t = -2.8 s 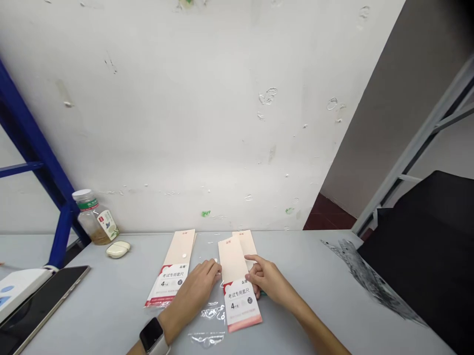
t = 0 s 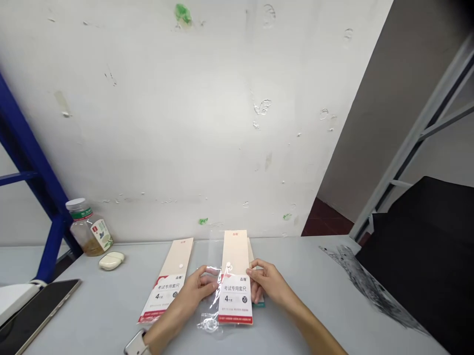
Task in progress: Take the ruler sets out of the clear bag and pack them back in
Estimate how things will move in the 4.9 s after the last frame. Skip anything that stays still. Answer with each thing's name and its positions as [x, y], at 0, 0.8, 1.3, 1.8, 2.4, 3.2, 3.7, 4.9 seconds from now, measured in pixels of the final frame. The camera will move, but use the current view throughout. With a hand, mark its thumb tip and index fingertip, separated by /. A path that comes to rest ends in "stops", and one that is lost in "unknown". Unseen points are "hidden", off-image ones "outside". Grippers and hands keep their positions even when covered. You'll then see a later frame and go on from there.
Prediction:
red-label ruler set card: [236, 278] [223, 289] [214, 290] [171, 281] stops
teal-label ruler set card: [253, 262] [253, 262] [253, 262] [253, 262] [251, 276] [242, 301] [232, 297] [220, 285]
clear plastic bag: [215, 278] [222, 289] [214, 290] [171, 282] stops
clear plastic bag: hidden hidden hidden [213, 286] [213, 286] [212, 305] [213, 305] [222, 284]
left hand: [221, 281]/[218, 277] [226, 286]/[227, 270] [218, 277]/[215, 265] [178, 262]/[165, 252] [208, 286]/[215, 270] [214, 283]/[217, 283] [216, 287]/[222, 279] [210, 268]/[208, 269]
right hand: [246, 269]/[250, 276] [236, 282]/[240, 284] [232, 288]/[233, 295] [252, 276]/[250, 279] [260, 290]/[261, 281] [246, 291]/[245, 267] [239, 292]/[239, 268] [233, 282]/[234, 263]

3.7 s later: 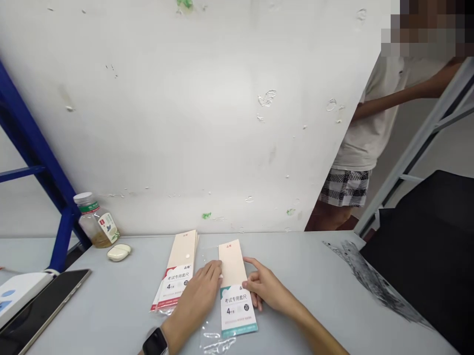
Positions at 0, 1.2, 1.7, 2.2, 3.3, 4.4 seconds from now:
teal-label ruler set card: [236, 287] [225, 274] [193, 263] hidden [222, 263] [220, 265]
clear plastic bag: [216, 295] [225, 275] [195, 265] hidden [223, 266] [222, 266]
left hand: [220, 278]/[225, 271] [214, 260]/[211, 261] [186, 252]/[187, 246] unknown
right hand: [242, 283]/[241, 260] [236, 274]/[237, 256] [236, 281]/[238, 254] [244, 268]/[248, 248] [247, 262]/[248, 246] [241, 241]/[238, 234]

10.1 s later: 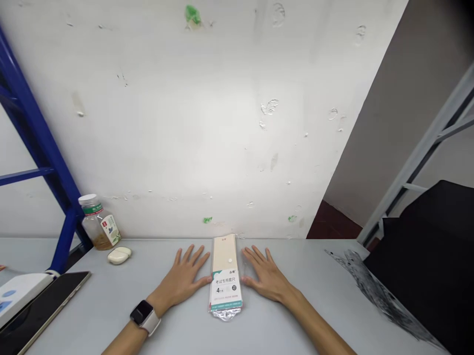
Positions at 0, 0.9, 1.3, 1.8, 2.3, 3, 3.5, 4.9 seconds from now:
red-label ruler set card: hidden hidden hidden [216, 276] [216, 276] [216, 276] [222, 270] [244, 267]
teal-label ruler set card: [225, 271] [225, 273] [224, 270] [228, 275] [253, 272] [245, 261] stops
clear plastic bag: [226, 274] [227, 275] [227, 272] [211, 284] [185, 281] [188, 278] hidden hidden

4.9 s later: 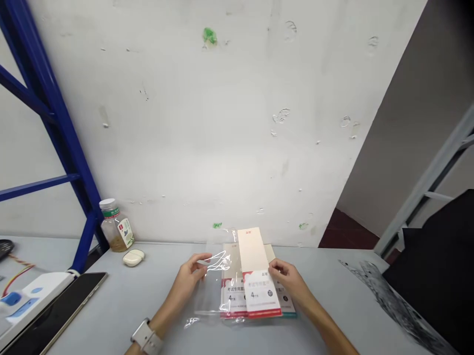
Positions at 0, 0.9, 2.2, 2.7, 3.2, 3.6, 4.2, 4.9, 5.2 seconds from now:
red-label ruler set card: [257, 273] [274, 280] [271, 267] [271, 267] [271, 267] hidden hidden hidden hidden
red-label ruler set card: [233, 282] [233, 282] [240, 283] [244, 282] [276, 270] [277, 279] [275, 273] stops
clear plastic bag: [233, 284] [233, 284] [240, 285] [236, 286] [203, 278] [201, 281] [205, 285] [209, 280] [209, 280]
right hand: [268, 270]/[272, 279] [285, 271]/[286, 276] [253, 280]/[255, 290] [256, 277]/[258, 288] [280, 260]/[288, 272] [285, 271]/[293, 281] [283, 270]/[293, 283] [265, 273]/[262, 278] [250, 286]/[245, 284]

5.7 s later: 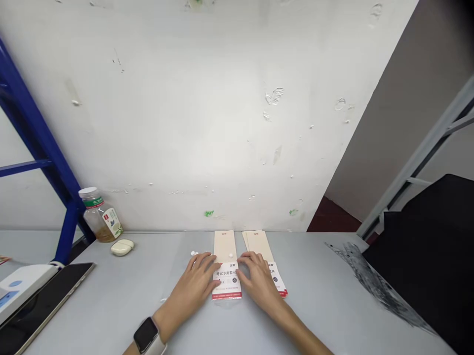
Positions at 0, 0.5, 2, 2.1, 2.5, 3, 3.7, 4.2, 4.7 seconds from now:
red-label ruler set card: [226, 264] [227, 261] [266, 261] [266, 261] [259, 262] [246, 264] stops
clear plastic bag: [226, 266] [227, 262] [190, 267] [189, 268] [194, 268] [211, 268] stops
left hand: [218, 279]/[223, 268] [215, 265]/[217, 260] [181, 251]/[179, 248] [182, 250]/[179, 248] [188, 252]/[186, 250] [203, 258]/[202, 251] [200, 259]/[200, 248] [211, 275]/[210, 249] [212, 276]/[210, 249]
right hand: [241, 270]/[236, 267] [239, 265]/[240, 258] [273, 253]/[281, 261] [273, 250]/[277, 256] [267, 248]/[266, 253] [258, 252]/[253, 253] [253, 258]/[250, 245] [243, 277]/[242, 251] [242, 278]/[242, 253]

